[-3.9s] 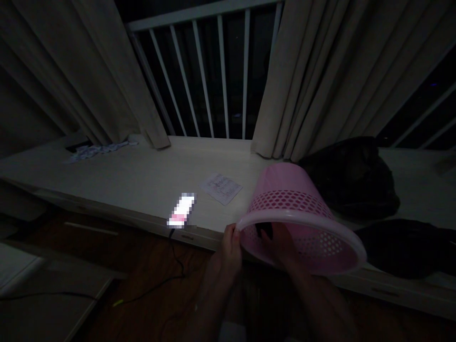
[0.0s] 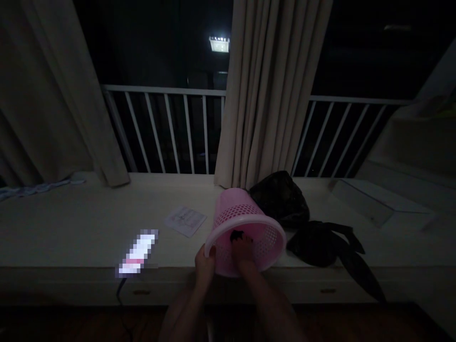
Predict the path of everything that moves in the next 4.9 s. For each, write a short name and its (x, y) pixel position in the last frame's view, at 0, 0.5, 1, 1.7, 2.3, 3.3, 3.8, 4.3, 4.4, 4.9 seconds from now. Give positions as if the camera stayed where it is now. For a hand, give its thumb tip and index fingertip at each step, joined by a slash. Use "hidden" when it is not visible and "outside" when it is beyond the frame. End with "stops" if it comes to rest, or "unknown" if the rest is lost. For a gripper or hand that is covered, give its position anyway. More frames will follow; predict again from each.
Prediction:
pink plastic wastebasket: (243, 231) (244, 232) (245, 232) (247, 231) (248, 233) (250, 232) (249, 233) (248, 237) stops
small black cleaning cloth: (239, 237) (240, 237) (239, 237) (236, 237) (242, 236) (240, 238) (238, 243) (238, 246) (238, 247) (239, 251)
left hand: (216, 244)/(215, 249) (217, 248)/(216, 250) (217, 248)/(218, 248) (217, 248)/(219, 248) (219, 253)/(222, 251) (220, 255)/(223, 251) (219, 257)/(222, 253) (216, 259)/(219, 255) (215, 259)/(217, 255) (218, 263)/(220, 258)

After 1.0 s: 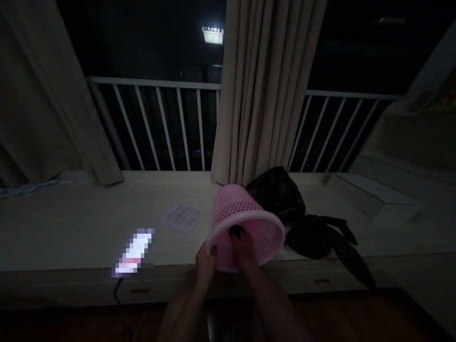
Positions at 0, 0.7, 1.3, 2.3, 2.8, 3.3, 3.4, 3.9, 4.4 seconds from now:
small black cleaning cloth: (237, 232) (234, 233) (240, 231) (238, 234) (236, 239) (236, 241) (236, 242) (237, 246) (234, 248)
left hand: (215, 244)/(216, 244) (215, 244)/(217, 244) (217, 249)/(220, 247) (218, 251)/(221, 247) (217, 252)/(220, 249) (214, 255)/(217, 250) (213, 255)/(216, 251) (216, 259)/(218, 254) (219, 258)/(218, 254)

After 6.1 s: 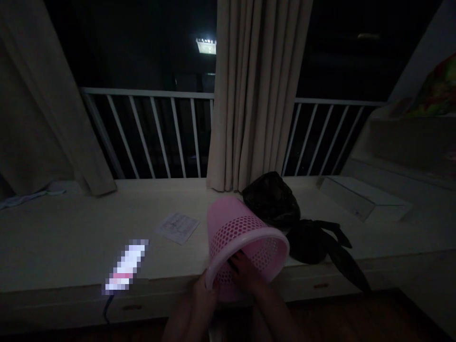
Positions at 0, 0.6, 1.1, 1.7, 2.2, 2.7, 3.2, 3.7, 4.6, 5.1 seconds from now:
small black cleaning cloth: (234, 260) (235, 247) (233, 247) (231, 250) (232, 249) (228, 248) (227, 251) (231, 249) stops
left hand: (216, 279)/(217, 273) (214, 268)/(216, 263) (214, 271)/(216, 262) (214, 273)/(216, 262) (210, 268)/(211, 265) (211, 269)/(212, 261) (214, 270)/(212, 259) (213, 271)/(213, 260) (210, 271)/(211, 265) (215, 270)/(214, 268)
right hand: (232, 271)/(227, 256) (230, 256)/(225, 243) (229, 254)/(224, 243) (228, 256)/(224, 244) (229, 257)/(224, 244) (225, 252)/(220, 242) (223, 252)/(217, 242) (226, 250)/(222, 241) stops

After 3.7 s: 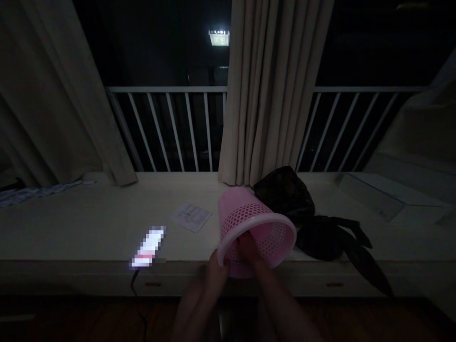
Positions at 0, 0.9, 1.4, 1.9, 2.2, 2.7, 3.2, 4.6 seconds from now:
left hand: (225, 259)/(225, 249) (222, 258)/(223, 254) (226, 258)/(226, 256) (233, 263)/(229, 259) (232, 263)/(228, 259) (229, 262)/(227, 259) (221, 257)/(221, 256) (223, 259)/(223, 256)
right hand: (237, 241)/(233, 233) (239, 242)/(235, 233) (238, 242)/(234, 234) (232, 244)/(226, 240) (235, 243)/(232, 239) (239, 242)/(239, 236) (231, 243)/(229, 238) (239, 243)/(237, 238)

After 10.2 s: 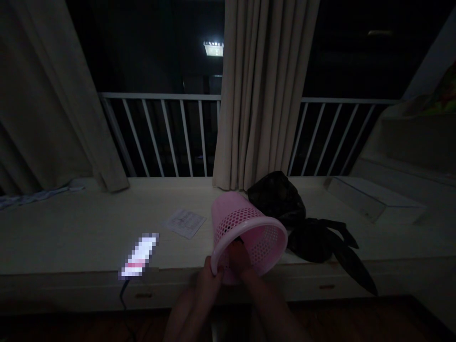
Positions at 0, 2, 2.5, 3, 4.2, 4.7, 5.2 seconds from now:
small black cleaning cloth: (237, 241) hidden (233, 247) (231, 251) (233, 246) (232, 246) (229, 250)

